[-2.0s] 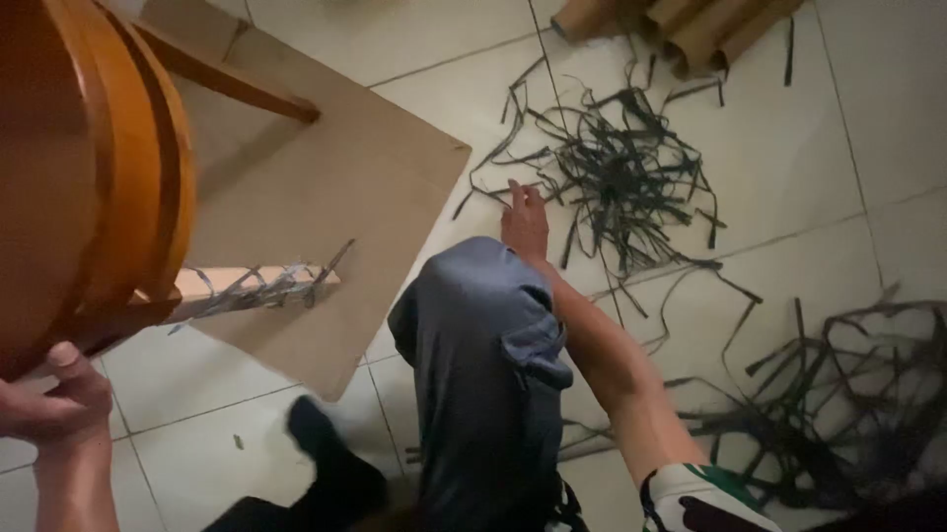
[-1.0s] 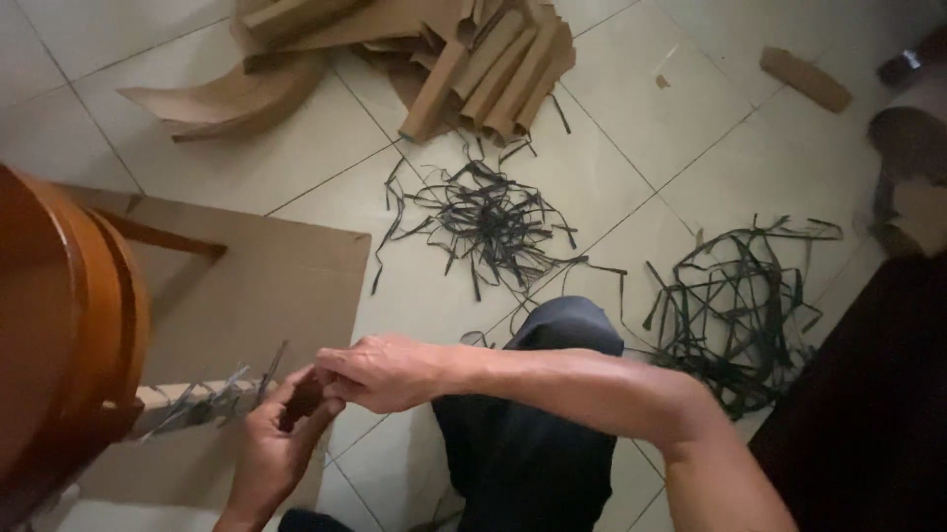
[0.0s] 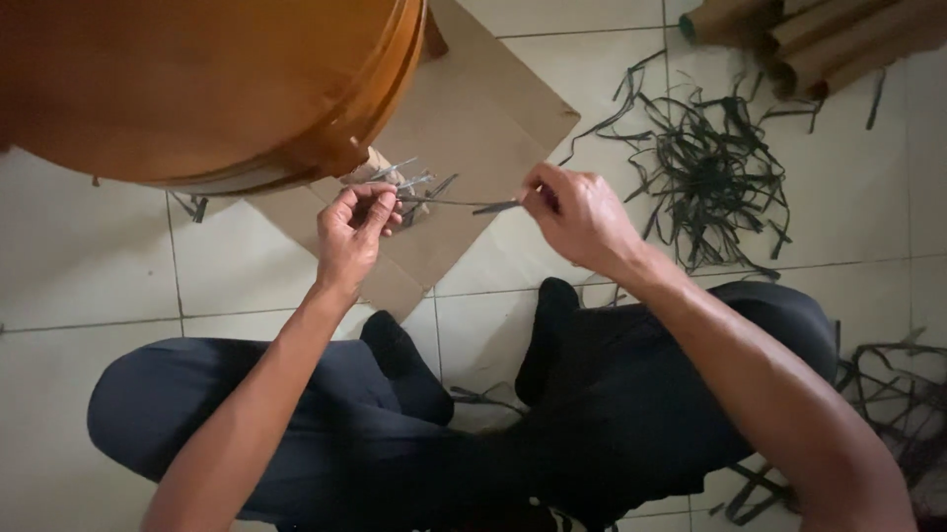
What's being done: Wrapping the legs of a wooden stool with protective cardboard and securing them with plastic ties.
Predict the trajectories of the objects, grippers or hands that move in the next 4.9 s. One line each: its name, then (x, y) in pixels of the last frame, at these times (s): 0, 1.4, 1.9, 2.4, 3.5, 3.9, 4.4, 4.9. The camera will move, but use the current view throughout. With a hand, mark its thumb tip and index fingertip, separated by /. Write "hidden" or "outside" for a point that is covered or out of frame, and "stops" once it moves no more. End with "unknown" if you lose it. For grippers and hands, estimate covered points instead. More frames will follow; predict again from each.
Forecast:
round wooden stool: (215, 81) (215, 81) (215, 81) (197, 67) (258, 48) (237, 40) stops
black plastic tie: (466, 204) (446, 203) (508, 159) (504, 102) (482, 161) (442, 190) (459, 206) (452, 207)
left hand: (389, 195)/(390, 194) (413, 209)/(415, 207) (340, 202)/(346, 193) (56, 95)/(105, 79) (91, 112)/(115, 73) (14, 93)/(64, 31) (233, 215)/(215, 201) (352, 270)/(329, 293)
right hand: (526, 197)/(529, 197) (472, 207)/(467, 226) (497, 144)/(499, 165) outside/(468, 3) (498, 32)/(469, 78) (474, 76)/(436, 104) (471, 78)/(432, 86) (460, 73)/(433, 79)

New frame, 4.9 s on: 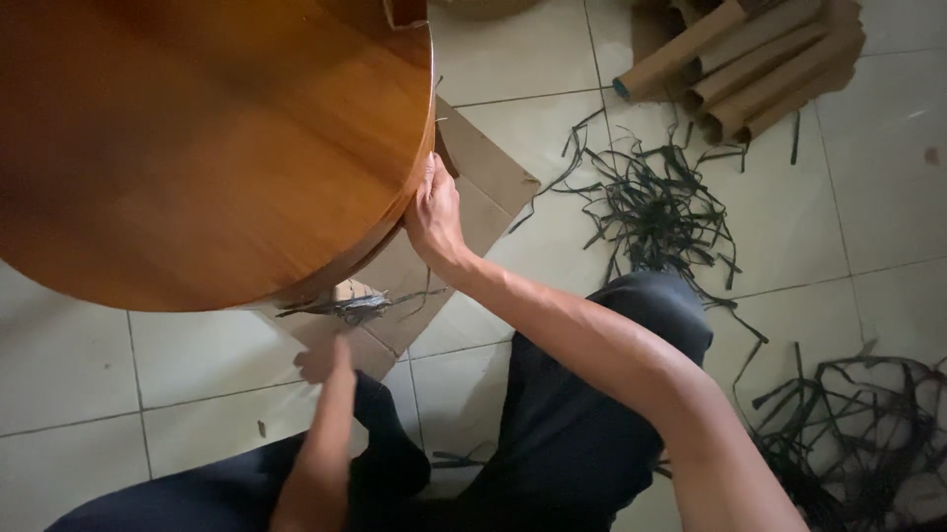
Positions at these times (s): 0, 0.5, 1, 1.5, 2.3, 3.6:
round wooden stool: (215, 140) (229, 138) (211, 139) (219, 128) (277, 112) (277, 112)
flat cardboard sheet: (400, 266) (385, 263) (378, 212) (365, 209) (366, 213) (365, 177)
black plastic tie: (428, 278) (413, 272) (398, 314) (409, 313) (557, 157) (585, 168)
left hand: (333, 332)/(310, 357) (305, 342)/(301, 348) (223, 347)/(217, 343) (280, 343)/(244, 346) (396, 327)/(356, 310) (439, 330)/(416, 301)
right hand: (426, 156)/(402, 159) (419, 146)/(404, 141) (347, 200)/(328, 209) (330, 205)/(329, 235) (572, 166)/(579, 179) (605, 173)/(595, 181)

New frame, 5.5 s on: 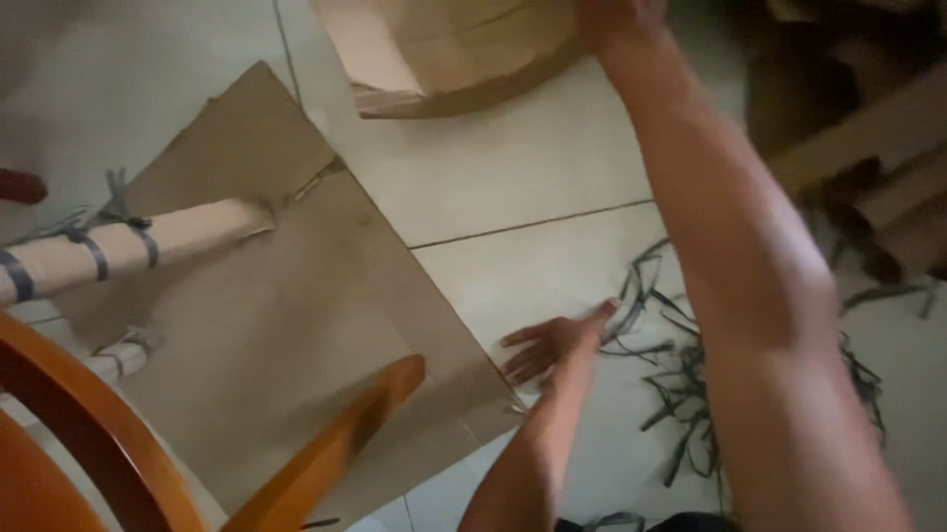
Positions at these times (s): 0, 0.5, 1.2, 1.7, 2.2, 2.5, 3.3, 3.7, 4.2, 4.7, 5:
round wooden stool: (96, 451) (96, 451) (96, 451) (96, 451) (96, 451) (96, 451) (96, 451) (96, 451) outside outside outside
black plastic tie: hidden hidden (648, 512) (503, 464) (399, 430) (384, 416) hidden hidden hidden hidden hidden
cardboard sleeve with blue lining: hidden hidden (588, 489) (410, 489) (410, 465) (420, 470) (374, 359) (369, 360) (368, 369) (333, 417) (345, 411)
left hand: (612, 301)/(505, 341) (594, 289)/(502, 341) (502, 411)/(494, 371) (454, 481)/(400, 417) (408, 436)/(373, 398) (411, 441)/(388, 415) (351, 371)/(306, 360) (346, 404)/(313, 389) outside outside (357, 455)/(299, 424)

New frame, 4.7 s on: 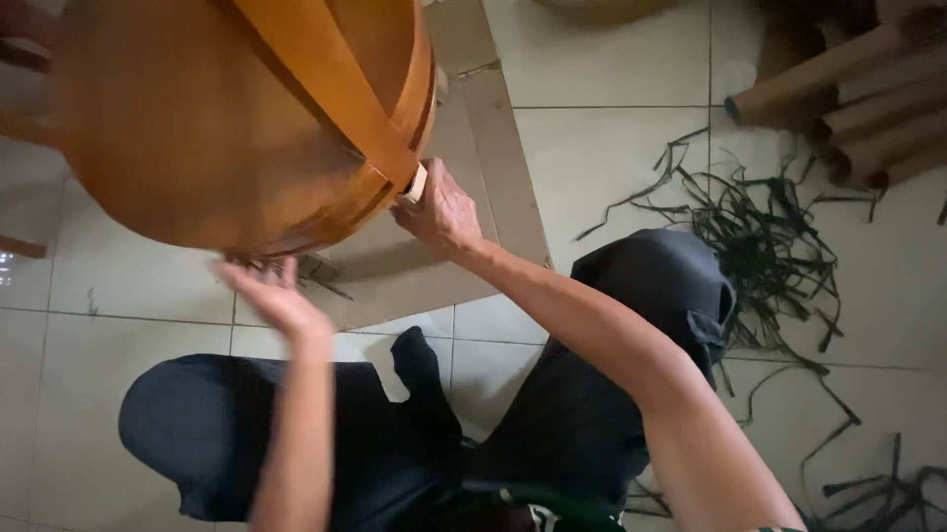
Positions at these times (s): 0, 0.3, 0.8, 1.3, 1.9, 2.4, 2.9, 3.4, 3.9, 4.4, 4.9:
left hand: (238, 250)/(232, 246) (442, 206)/(400, 204) (430, 204)/(404, 200) (423, 188)/(391, 178) (410, 197)/(393, 189) (435, 200)/(420, 185) (415, 214)/(418, 204) (387, 206)/(373, 191) (375, 207)/(378, 214) (391, 216)/(396, 217) (405, 228)/(412, 234)
right hand: (396, 208)/(419, 173) (422, 221)/(425, 178) (428, 222)/(428, 189) (424, 226)/(414, 206) (426, 169)/(421, 149) (405, 212)/(419, 192) (413, 213)/(408, 175) (408, 204)/(425, 180) (430, 186)/(422, 168) (440, 178)/(433, 174) (459, 228)/(451, 219)

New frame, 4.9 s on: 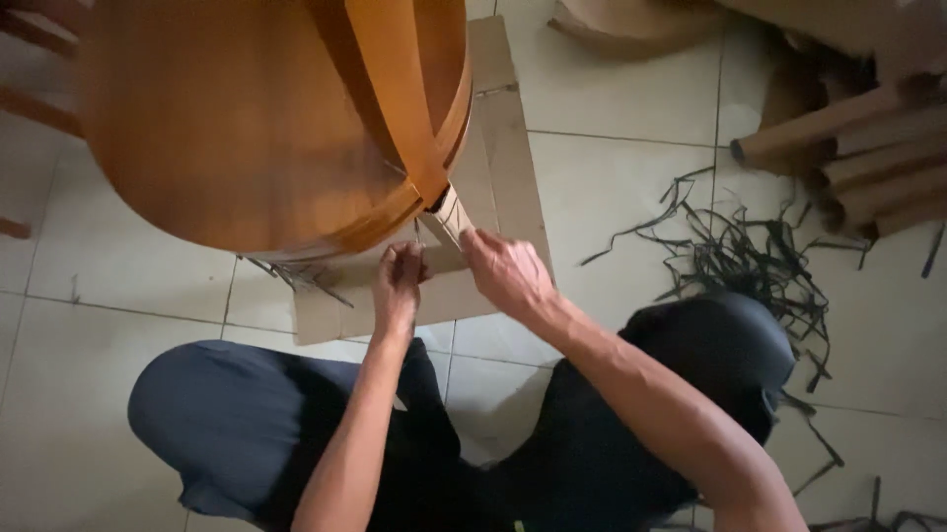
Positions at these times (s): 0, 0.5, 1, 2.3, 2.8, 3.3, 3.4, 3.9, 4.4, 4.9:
black plastic tie: (441, 219) (439, 236) (442, 237) (437, 235) (446, 229) (456, 232) stops
left hand: (417, 246)/(424, 251) (426, 245)/(433, 251) (429, 246)/(431, 250) (439, 260)/(444, 273) (437, 251)/(444, 255) (449, 267)/(452, 270) (448, 269)/(451, 274) (420, 247)/(420, 256) (450, 224)/(437, 231) (456, 223)/(455, 236)
right hand: (473, 249)/(465, 240) (446, 283)/(443, 276) (448, 300)/(449, 303) (439, 250)/(434, 249) (462, 249)/(458, 239) (473, 236)/(463, 230) (475, 232)/(465, 228) (475, 241)/(465, 235) (482, 239)/(474, 238) (476, 236)/(474, 239)

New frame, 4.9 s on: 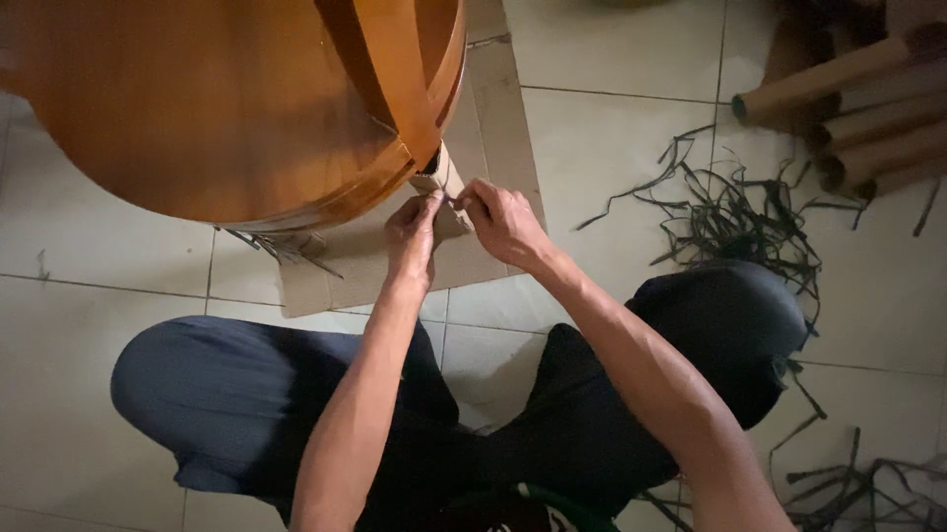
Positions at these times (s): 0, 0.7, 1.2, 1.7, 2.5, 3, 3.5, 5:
left hand: (443, 190)/(443, 204) (425, 193)/(425, 206) (430, 200)/(431, 205) (435, 205)/(432, 203) (433, 218)/(429, 222) (430, 225)/(435, 219) (428, 218)/(436, 223) (442, 201)/(442, 220)
right hand: (465, 203)/(463, 206) (453, 209)/(450, 209) (450, 199)/(455, 203) (451, 195)/(464, 182) (439, 199)/(435, 202) (444, 227)/(445, 224) (449, 183)/(461, 174) (448, 228)/(444, 231)

